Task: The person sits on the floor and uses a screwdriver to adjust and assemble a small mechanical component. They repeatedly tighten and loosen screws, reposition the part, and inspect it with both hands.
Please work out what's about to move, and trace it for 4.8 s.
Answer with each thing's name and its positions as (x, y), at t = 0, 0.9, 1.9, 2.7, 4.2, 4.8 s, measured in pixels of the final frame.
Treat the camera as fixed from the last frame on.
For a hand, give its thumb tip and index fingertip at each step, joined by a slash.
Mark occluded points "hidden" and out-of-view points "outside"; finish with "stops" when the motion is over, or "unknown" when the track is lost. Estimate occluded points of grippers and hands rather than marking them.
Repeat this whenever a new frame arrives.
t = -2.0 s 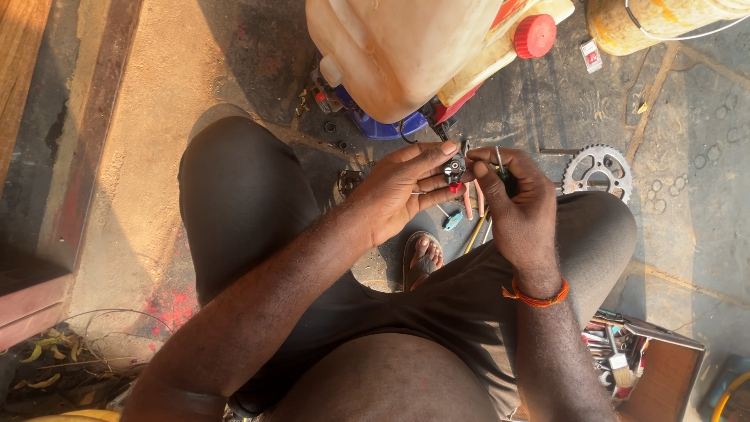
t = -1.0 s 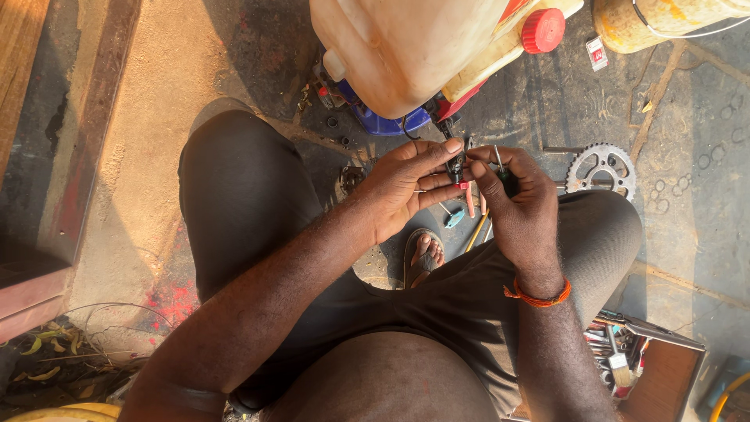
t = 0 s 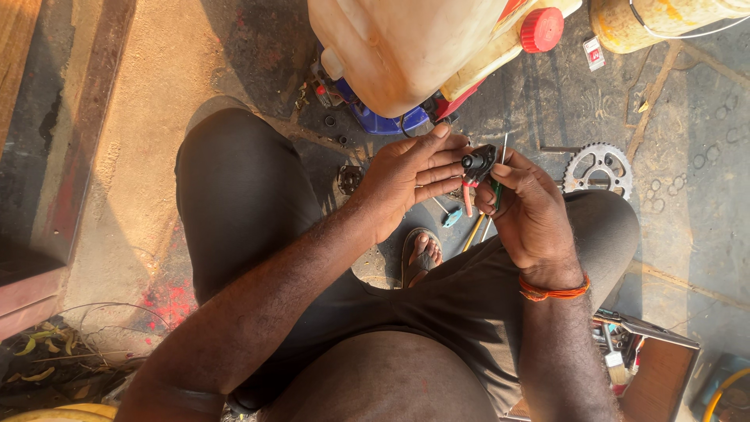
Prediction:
small black mechanical component with red knob: (477, 164) (473, 159) (469, 166) (469, 173) (451, 138) (453, 140)
green-handled screwdriver: (499, 182) (500, 178) (495, 161) (499, 163) (501, 188) (444, 204)
left hand: (439, 129)/(460, 144) (454, 150)/(459, 149) (453, 150)/(459, 152) (456, 159)/(471, 160) (433, 125)/(452, 133) (437, 126)/(457, 133)
right hand: (500, 169)/(480, 156) (489, 158)/(480, 153) (482, 157)/(470, 170) (476, 152)/(489, 150) (463, 180)/(473, 167) (429, 200)/(424, 174)

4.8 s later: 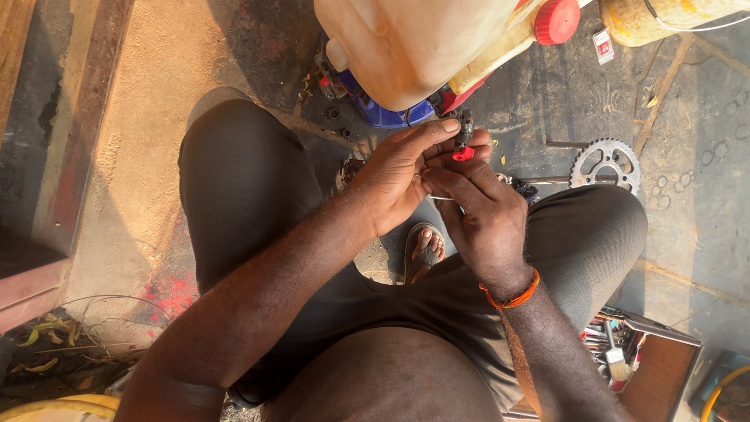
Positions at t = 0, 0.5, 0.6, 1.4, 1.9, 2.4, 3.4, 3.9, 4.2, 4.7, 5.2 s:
small black mechanical component with red knob: (463, 137) (458, 140) (450, 139) (454, 132) (419, 151) (427, 153) (432, 156) (439, 154) (441, 154) (434, 150) (435, 183)
green-handled screwdriver: (452, 202) (449, 198) (463, 195) (446, 181) (500, 183) (510, 177) (504, 175) (504, 169) (506, 168) (522, 164) (524, 165)
left hand: (447, 123)/(467, 130) (441, 125)/(457, 136) (436, 122)/(455, 129) (439, 121)/(457, 121) (430, 123)/(441, 130) (469, 154)/(467, 159) (468, 158)/(466, 165) (473, 156)/(472, 163) (474, 155)/(473, 164) (466, 147)/(465, 157) (459, 148)/(463, 165)
right hand: (436, 197)/(433, 171) (437, 199)/(440, 174) (441, 193)/(449, 170) (421, 174)/(430, 156) (470, 174)/(477, 169) (478, 165)/(491, 154) (474, 167)/(489, 157) (477, 165)/(494, 156) (478, 164)/(495, 155) (488, 165)/(496, 147) (497, 161)/(496, 144)

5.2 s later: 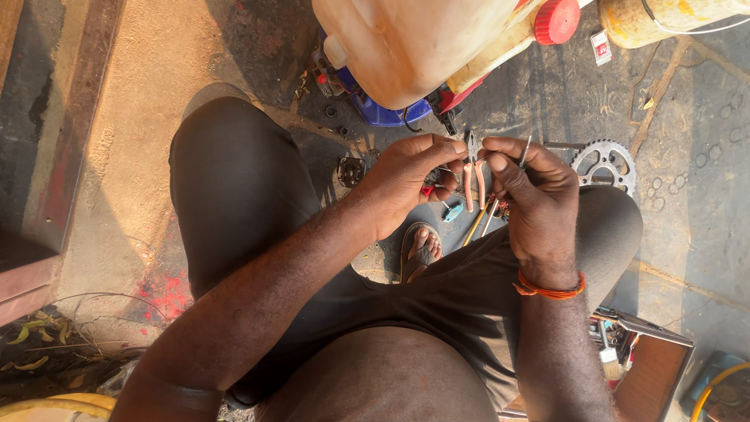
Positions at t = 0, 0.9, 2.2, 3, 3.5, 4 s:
left hand: (456, 146)/(460, 164) (456, 150)/(464, 167) (457, 148)/(464, 168) (445, 156)/(449, 166) (449, 152)/(451, 166) (448, 149)/(456, 162)
right hand: (495, 160)/(494, 143) (489, 161)/(496, 144) (492, 161)/(489, 142) (353, 315)/(318, 283) (417, 279)/(388, 250) (476, 165)/(477, 149)

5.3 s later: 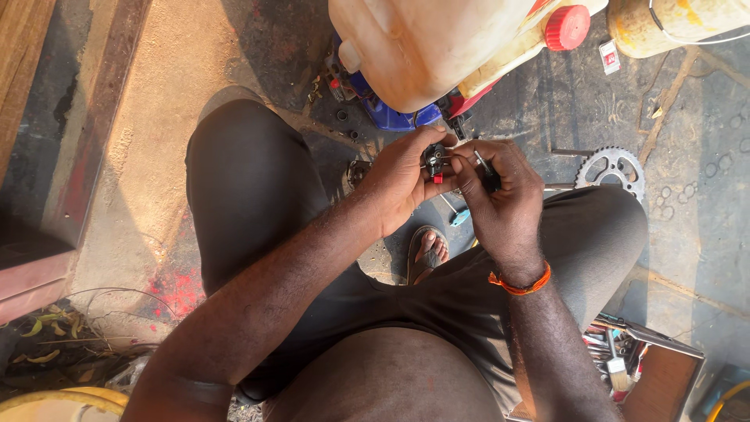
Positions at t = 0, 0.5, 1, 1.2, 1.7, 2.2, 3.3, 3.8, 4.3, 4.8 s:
small black mechanical component with red knob: (435, 161) (439, 163) (438, 162) (439, 164) (439, 164) (442, 159) (461, 146) (472, 147) (476, 154) (487, 152)
green-handled screwdriver: (487, 171) (478, 170) (477, 170) (476, 173) (469, 169) (478, 166) (500, 156) (502, 157) (518, 155) (523, 156)
left hand: (437, 128)/(451, 142) (446, 131)/(453, 137) (445, 130)/(452, 135) (446, 128)/(453, 137) (449, 129)/(451, 139) (455, 130)/(453, 136) (450, 131)/(458, 129) (457, 137)/(468, 130) (465, 148)/(483, 128) (476, 151)/(493, 129)
right hand: (455, 165)/(463, 151) (453, 163)/(461, 150) (452, 165)/(455, 148) (449, 166)/(453, 148) (444, 166)/(452, 151) (449, 166)/(463, 154) (479, 150)/(484, 143) (482, 152)/(488, 147) (488, 161)/(495, 146) (494, 162)/(500, 148)

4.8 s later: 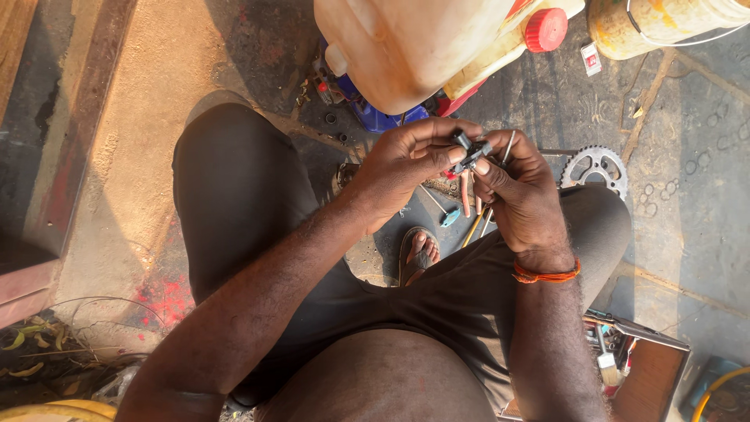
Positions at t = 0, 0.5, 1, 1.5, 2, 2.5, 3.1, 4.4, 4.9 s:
small black mechanical component with red knob: (471, 154) (453, 144) (452, 146) (430, 144) (425, 131) (422, 125) (425, 126) (427, 124) (432, 119)
green-handled screwdriver: (506, 157) (489, 187) (478, 196) (492, 153) (472, 162) stops
left hand: (460, 153)/(477, 130) (441, 146)/(473, 120) (437, 146)/(471, 130) (418, 131)/(450, 125) (414, 112)/(431, 120) (405, 107)/(424, 113) (410, 111)/(426, 118) (413, 109)/(421, 112) (419, 109)/(425, 106)
right hand: (479, 164)/(484, 149) (458, 166)/(476, 158) (454, 170)/(473, 160) (479, 161)/(483, 134) (465, 168)/(475, 146) (458, 165)/(470, 150) (457, 166)/(470, 150) (459, 159)/(475, 155) (460, 162)/(477, 156)

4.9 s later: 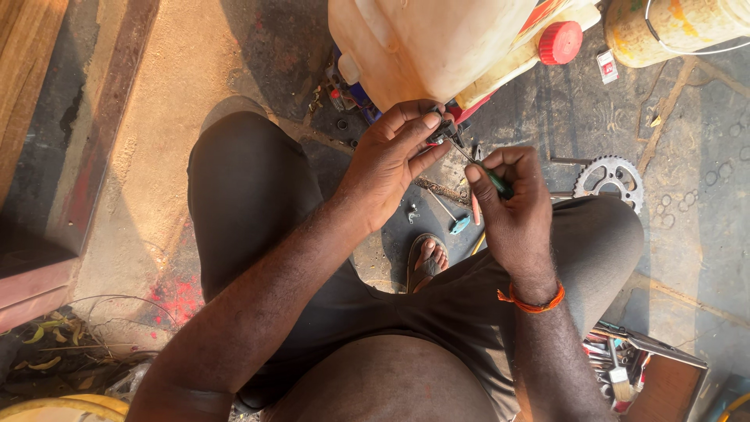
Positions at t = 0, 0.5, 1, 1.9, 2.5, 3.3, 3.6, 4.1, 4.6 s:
small black mechanical component with red knob: (442, 128) (447, 127) (458, 122) (462, 124) (461, 124) (458, 126) (454, 124) (457, 125) (448, 125)
left hand: (428, 117)/(435, 114) (437, 124)/(446, 112) (445, 126)/(459, 111) (447, 125)/(462, 112) (448, 126)/(461, 112) (444, 125)/(457, 107) (441, 123)/(454, 105) (444, 124)/(457, 107) (428, 118)/(447, 111)
right hand: (469, 171)/(487, 165) (480, 173)/(482, 170) (498, 160)/(476, 177) (502, 160)/(480, 175) (500, 166)/(487, 172) (500, 160)/(488, 168) (492, 162)/(474, 174) (500, 157)/(475, 175) (496, 167)/(479, 176)

